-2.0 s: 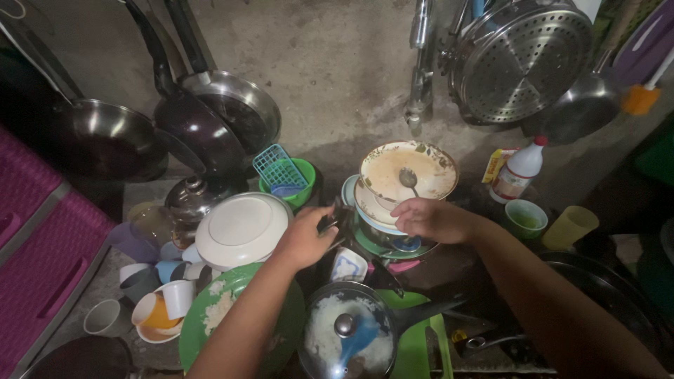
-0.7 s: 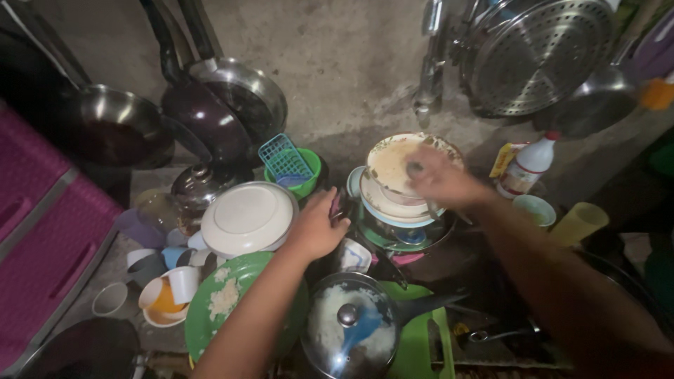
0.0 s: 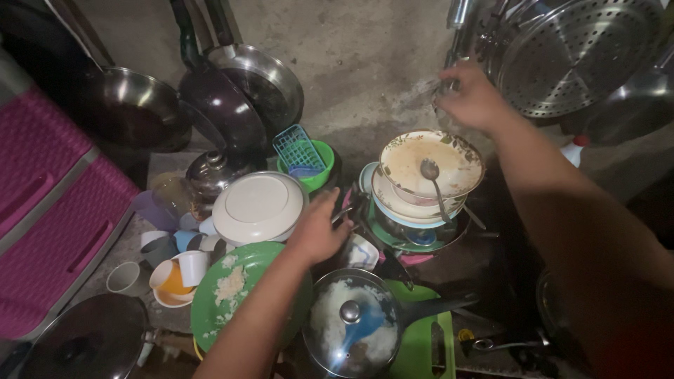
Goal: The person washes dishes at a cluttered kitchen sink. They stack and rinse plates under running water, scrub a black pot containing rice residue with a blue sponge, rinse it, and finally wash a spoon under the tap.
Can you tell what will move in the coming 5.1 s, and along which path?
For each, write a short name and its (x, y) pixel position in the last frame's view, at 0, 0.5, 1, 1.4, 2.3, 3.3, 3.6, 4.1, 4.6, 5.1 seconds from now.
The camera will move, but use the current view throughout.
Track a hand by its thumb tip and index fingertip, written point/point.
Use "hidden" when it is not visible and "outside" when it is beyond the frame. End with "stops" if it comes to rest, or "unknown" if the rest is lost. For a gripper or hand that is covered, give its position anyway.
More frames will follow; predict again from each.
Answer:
left hand: (349, 223)/(334, 186) (408, 125)/(399, 111) (433, 91)/(428, 93) (421, 110)/(418, 118) (431, 123)/(423, 134) (427, 113)/(422, 119) (410, 123)/(405, 122) (394, 161)/(385, 148) (408, 179)/(404, 184) (405, 188)/(404, 187)
right hand: (439, 99)/(445, 75) (442, 105)/(448, 77) (442, 115)/(446, 84) (427, 125)/(424, 124) (444, 90)/(455, 71) (450, 91)/(460, 65) (445, 97)/(463, 66) (447, 100)/(471, 60) (440, 202)/(441, 199) (497, 280)/(498, 279)

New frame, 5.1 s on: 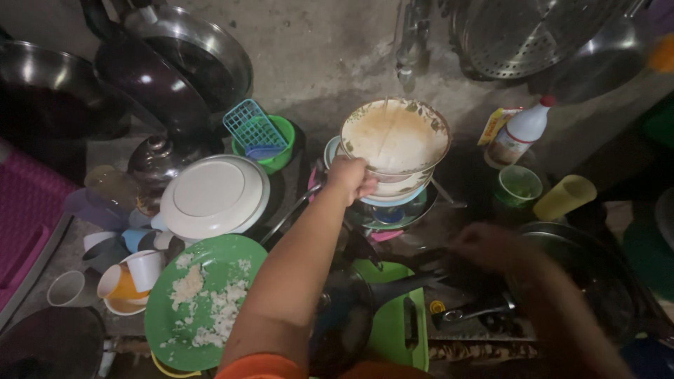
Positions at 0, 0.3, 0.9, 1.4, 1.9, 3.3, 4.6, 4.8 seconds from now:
cream leaf-patterned plate: (395, 137) (395, 137) (395, 137) (395, 137) (402, 131) (386, 131) (378, 132) (377, 114)
left hand: (365, 164)/(365, 162) (364, 162)/(365, 161) (344, 228)/(343, 229) (358, 177)/(359, 187) (345, 134)/(340, 156) (345, 154)/(351, 154) (333, 152)/(339, 149) (328, 143)/(333, 138)
right hand: (461, 250)/(461, 248) (396, 247)/(398, 247) (369, 237)/(364, 239) (403, 215)/(397, 219) (451, 157)/(446, 160) (427, 182)/(421, 182) (426, 163)/(414, 163) (429, 165)/(415, 163)

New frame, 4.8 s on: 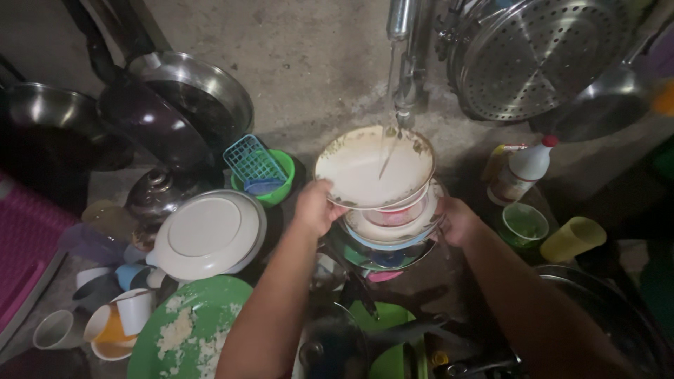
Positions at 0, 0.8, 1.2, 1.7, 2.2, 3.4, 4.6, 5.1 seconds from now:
cream leaf-patterned plate: (375, 167) (376, 187) (390, 185) (375, 187) (277, 195) (181, 201) (192, 192) (202, 186)
stack of plates with red-rimmed bowl: (394, 218) (406, 228) (405, 238) (392, 244) (302, 246) (208, 255) (217, 235) (224, 231)
steel pot with blue handles: (385, 255) (385, 255) (385, 255) (385, 255) (385, 255) (385, 255) (385, 255) (384, 214)
left hand: (330, 182)/(335, 177) (331, 196)/(339, 191) (341, 186)/(348, 185) (323, 193)/(334, 189) (226, 208)/(240, 204) (138, 230)/(143, 229) (156, 217)/(159, 217) (166, 210)/(164, 202)
right hand: (434, 204)/(419, 201) (447, 212)/(434, 204) (449, 222)/(443, 215) (439, 221)/(434, 220) (348, 219)/(340, 217) (244, 230)/(242, 229) (327, 222)/(329, 216) (378, 263)/(386, 248)

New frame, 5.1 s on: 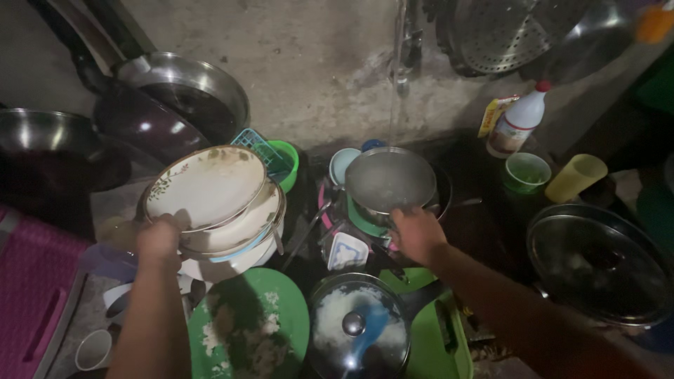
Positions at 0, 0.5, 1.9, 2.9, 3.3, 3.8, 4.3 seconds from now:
cream leaf-patterned plate: (206, 188) (198, 192) (240, 198) (294, 147) (275, 154) (305, 190) (308, 219)
stack of plates with red-rimmed bowl: (234, 231) (227, 233) (230, 236) (227, 212) stops
steel pot with blue handles: (391, 184) (369, 192) stops
left hand: (174, 219)/(171, 212) (169, 224)/(168, 222) (203, 238)/(187, 225) (193, 245)/(177, 227) stops
right hand: (392, 232)/(397, 217) (290, 202)/(288, 203) (292, 184)/(284, 181) (333, 142)/(334, 135) (312, 153)/(312, 146) (331, 173)/(337, 164) (325, 209)/(336, 200)

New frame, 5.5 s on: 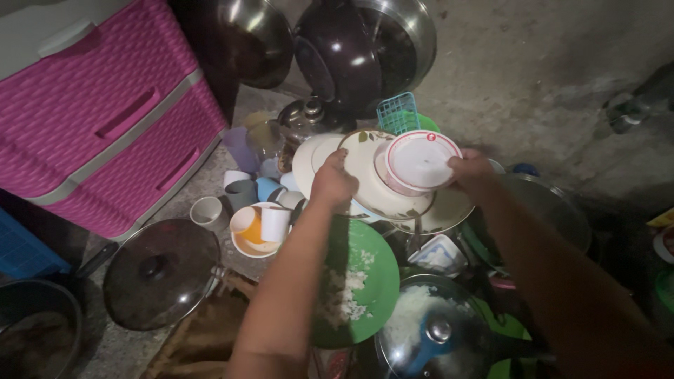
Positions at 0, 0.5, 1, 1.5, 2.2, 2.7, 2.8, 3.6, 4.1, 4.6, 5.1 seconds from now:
stack of plates with red-rimmed bowl: (405, 173) (422, 184) (424, 192) (421, 192) (441, 191) (445, 190) (442, 185) (460, 187) (434, 188) (431, 189) (439, 190)
left hand: (350, 181)/(342, 153) (374, 180)/(360, 152) (379, 181)/(367, 185) (383, 194)/(372, 191) (410, 212)/(408, 195) (414, 211)/(403, 190) (412, 208)/(402, 188) (441, 218)/(448, 214) (428, 221)/(435, 220) (429, 222)/(426, 226) (559, 183)/(542, 181)
right hand: (452, 163)/(448, 159) (461, 206)/(466, 188) (464, 201)/(465, 190) (462, 190)/(438, 181) (478, 169)/(448, 168) (478, 170)/(461, 171) (475, 167)/(457, 166) (484, 161)/(474, 156) (457, 166)/(452, 165) (452, 169)/(465, 157) (563, 179)/(545, 197)

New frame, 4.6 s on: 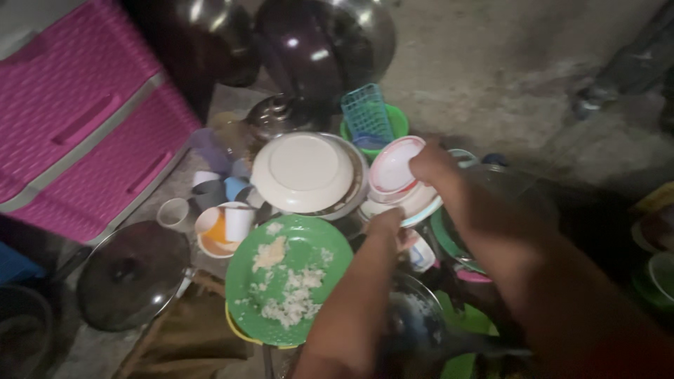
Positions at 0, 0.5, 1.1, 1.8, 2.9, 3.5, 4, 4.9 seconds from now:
steel pot with blue handles: (499, 226) (499, 226) (556, 223) (544, 220) (573, 218) (585, 196) (595, 236) (582, 214)
left hand: (403, 213)/(402, 217) (514, 170)/(499, 169) (531, 153)/(510, 165) (471, 202)/(462, 179) (509, 175)/(495, 157) (481, 177)/(468, 168) (504, 170)/(496, 195) (530, 209)/(471, 174)
right hand: (419, 159)/(434, 146) (530, 164)/(514, 183) (482, 269)/(491, 246) (537, 249)/(522, 228) (584, 188)/(574, 174) (603, 228)/(611, 216) (571, 258)/(557, 243) (562, 251)/(537, 260)

